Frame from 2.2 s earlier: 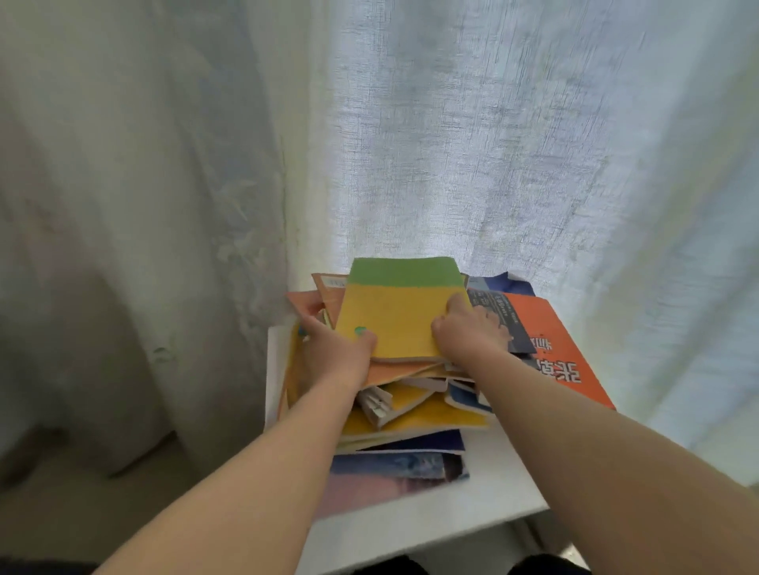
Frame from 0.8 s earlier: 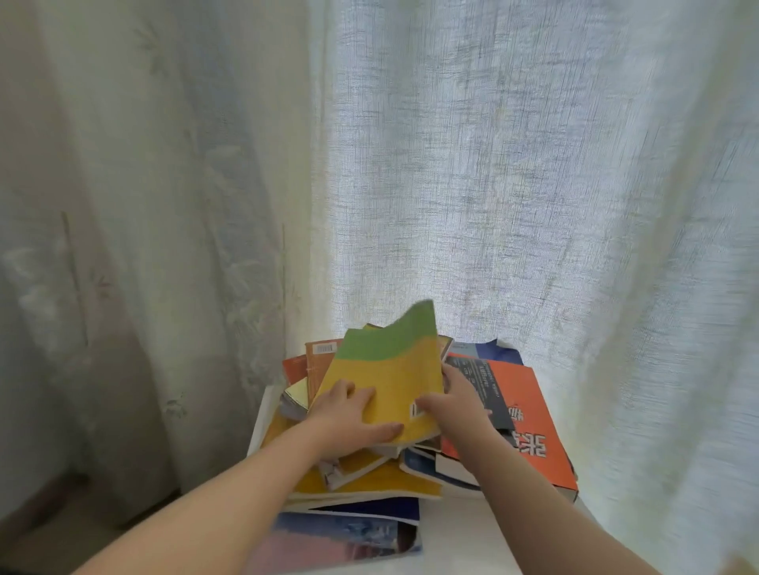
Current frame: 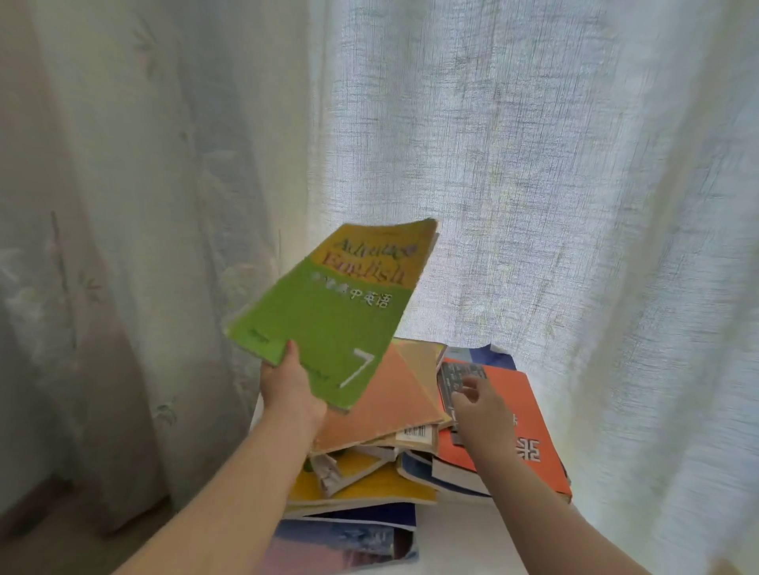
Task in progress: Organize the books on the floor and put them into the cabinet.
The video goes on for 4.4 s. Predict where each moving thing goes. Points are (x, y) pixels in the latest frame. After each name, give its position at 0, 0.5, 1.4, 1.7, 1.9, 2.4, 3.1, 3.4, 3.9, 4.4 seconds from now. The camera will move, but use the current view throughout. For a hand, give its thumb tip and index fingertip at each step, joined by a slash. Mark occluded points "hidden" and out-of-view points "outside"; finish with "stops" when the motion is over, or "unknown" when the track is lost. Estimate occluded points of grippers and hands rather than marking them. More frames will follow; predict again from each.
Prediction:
green and yellow English 7 textbook: (342, 306) (348, 380) (259, 372) (290, 392) (315, 404) (297, 433) (297, 433) (339, 444) (283, 462) (283, 462)
thin orange-brown booklet: (379, 405) (421, 403) (398, 378) (409, 272) (372, 348) (367, 337) (350, 387) (348, 387) (292, 438) (292, 438)
tan math 4-5 booklet: (419, 377) (419, 377) (419, 377) (419, 377) (419, 377) (419, 377) (413, 375) (416, 359) (341, 386) (339, 396)
left hand: (293, 340)/(293, 335) (325, 392)/(337, 391) (240, 392)/(246, 384) (283, 416)/(289, 404) (300, 426)/(306, 416) (331, 350)/(290, 311) (362, 467)/(356, 415) (357, 453)/(360, 404) (275, 385)/(284, 392) (303, 396)/(310, 370)
right hand: (456, 394)/(457, 378) (409, 412)/(432, 402) (447, 348)/(450, 351) (452, 255)/(455, 261) (394, 327)/(410, 334) (472, 306)/(478, 298) (427, 413)/(426, 404) (434, 366)/(429, 381) (289, 434)/(321, 437) (384, 405)/(393, 417)

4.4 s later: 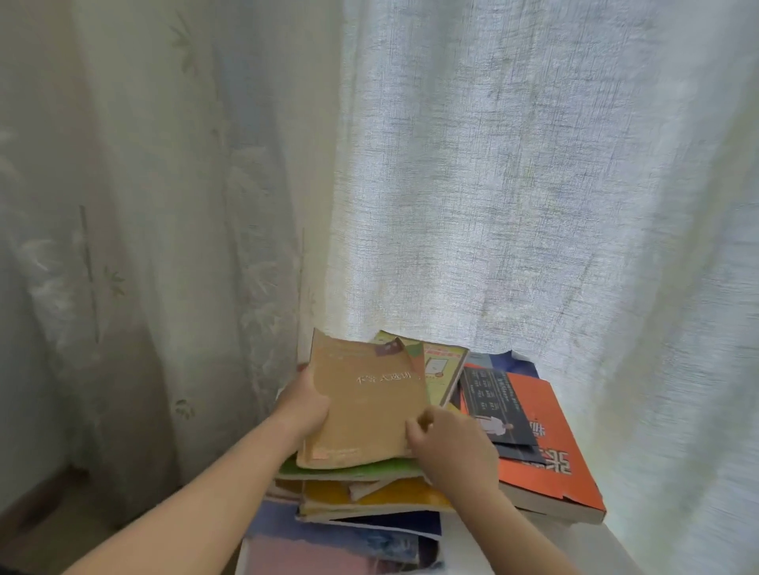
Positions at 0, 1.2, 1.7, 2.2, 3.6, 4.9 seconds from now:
green and yellow English 7 textbook: (356, 471) (369, 240) (388, 257) (348, 273) (345, 411) outside
thin orange-brown booklet: (416, 362) (288, 309) (329, 295) (286, 324) outside outside
tan math 4-5 booklet: (365, 400) (373, 348) (383, 345) (356, 372) (375, 564) outside
left hand: (327, 397)/(333, 371) (345, 332)/(331, 328) (354, 314)/(344, 314) (324, 343)/(313, 339) outside/(336, 564) outside
right hand: (411, 410)/(419, 423) (397, 345)/(412, 334) (403, 340)/(414, 332) (382, 360)/(396, 353) outside outside

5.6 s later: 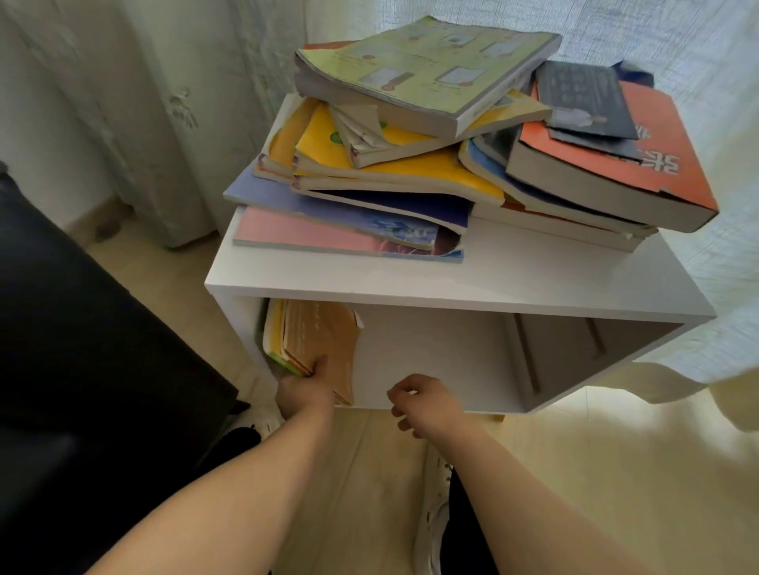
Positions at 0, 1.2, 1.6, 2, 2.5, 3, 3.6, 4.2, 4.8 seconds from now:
green and yellow English 7 textbook: (276, 336) hidden (282, 335) (282, 363) (282, 363) (282, 363) hidden hidden hidden
thick illustrated book with yellow-green back: (429, 68) (429, 68) (429, 68) (429, 68) (429, 68) (429, 68) (429, 68) (434, 58) (434, 52)
right hand: (390, 387)/(387, 392) (385, 380)/(385, 390) (383, 379)/(383, 387) (386, 382)/(386, 387) (399, 312)/(395, 313) (488, 170)/(487, 139) (446, 97)/(470, 74) (490, 107)/(491, 71) (512, 113)/(511, 73)

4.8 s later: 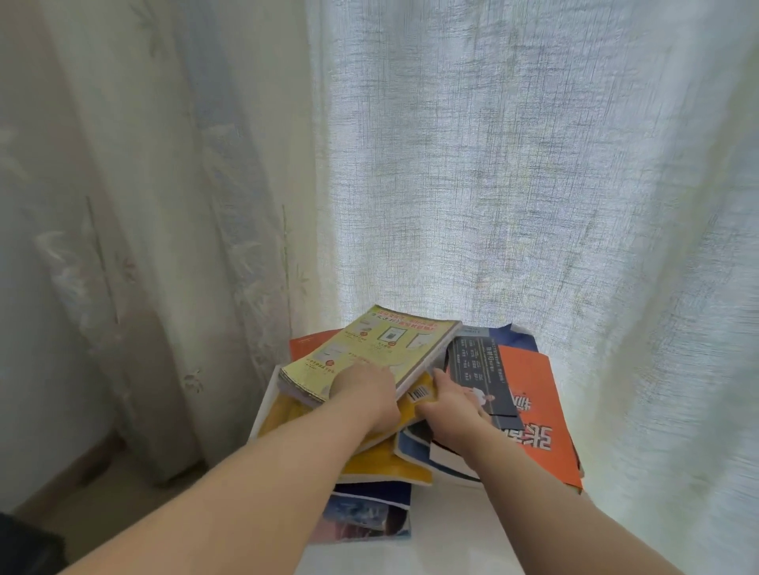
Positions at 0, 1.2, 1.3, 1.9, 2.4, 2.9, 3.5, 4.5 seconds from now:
thick illustrated book with yellow-green back: (374, 353) (358, 372) (360, 372) (339, 366) (332, 384) (299, 435) (350, 435) (346, 221)
red and yellow English 6 textbook: (409, 403) (365, 442) (365, 443) (398, 338) (385, 309) (351, 371) (352, 371) (345, 324)
left hand: (384, 396)/(380, 380) (311, 403)/(316, 402) (309, 403)/(312, 403) (316, 396)/(312, 398) (305, 390)/(317, 401) (306, 378)/(322, 402) (319, 390)/(315, 405) (307, 293)/(285, 280)
right hand: (428, 407)/(425, 369) (415, 406)/(426, 377) (418, 396)/(418, 374) (412, 322)/(406, 328) (347, 354)/(347, 347) (304, 422)/(311, 386) (426, 385)/(425, 379) (370, 319)/(383, 300)

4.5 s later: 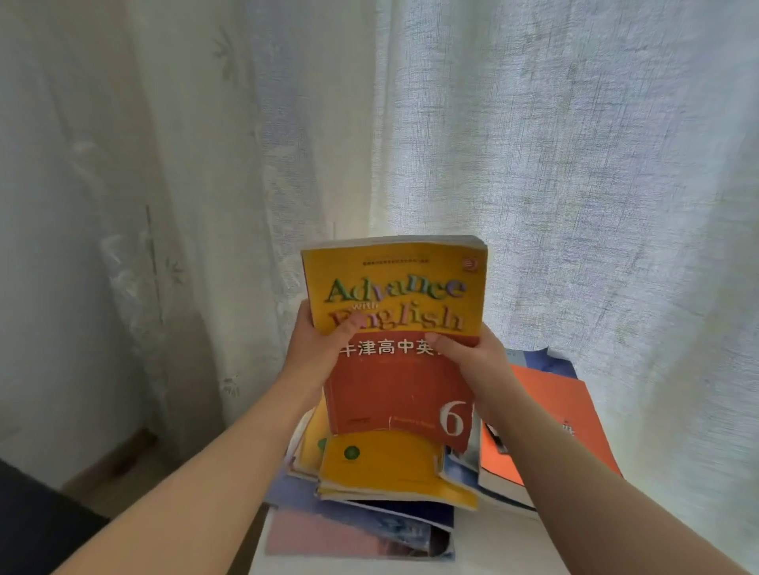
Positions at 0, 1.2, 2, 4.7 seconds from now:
thick illustrated book with yellow-green back: (397, 241) (348, 312) outside outside
red and yellow English 6 textbook: (397, 341) (345, 499) outside outside
left hand: (363, 310)/(342, 296) (262, 482)/(257, 430) outside outside
right hand: (422, 338)/(433, 320) (417, 536)/(423, 488) outside outside

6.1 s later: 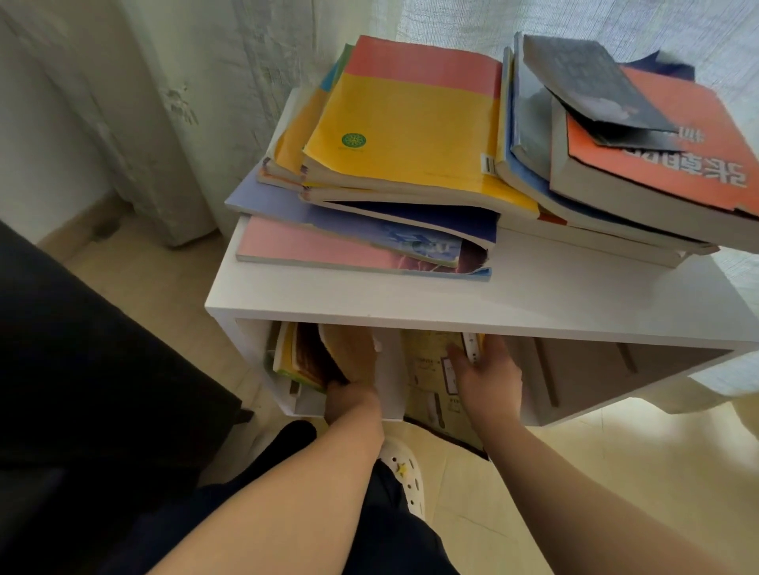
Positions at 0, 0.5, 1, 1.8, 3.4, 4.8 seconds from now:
green and yellow English 7 textbook: (291, 356) (291, 356) (291, 356) (291, 356) (302, 355) (316, 361)
tan math 4-5 booklet: (347, 352) (347, 357) (346, 362) (316, 343) (383, 363) (382, 368)
thick illustrated book with yellow-green back: (441, 382) (410, 372) (384, 364) (393, 396) (412, 353) (409, 366)
red and yellow English 6 textbook: (480, 344) (447, 355) (420, 364) (416, 371) (422, 352) (451, 367)

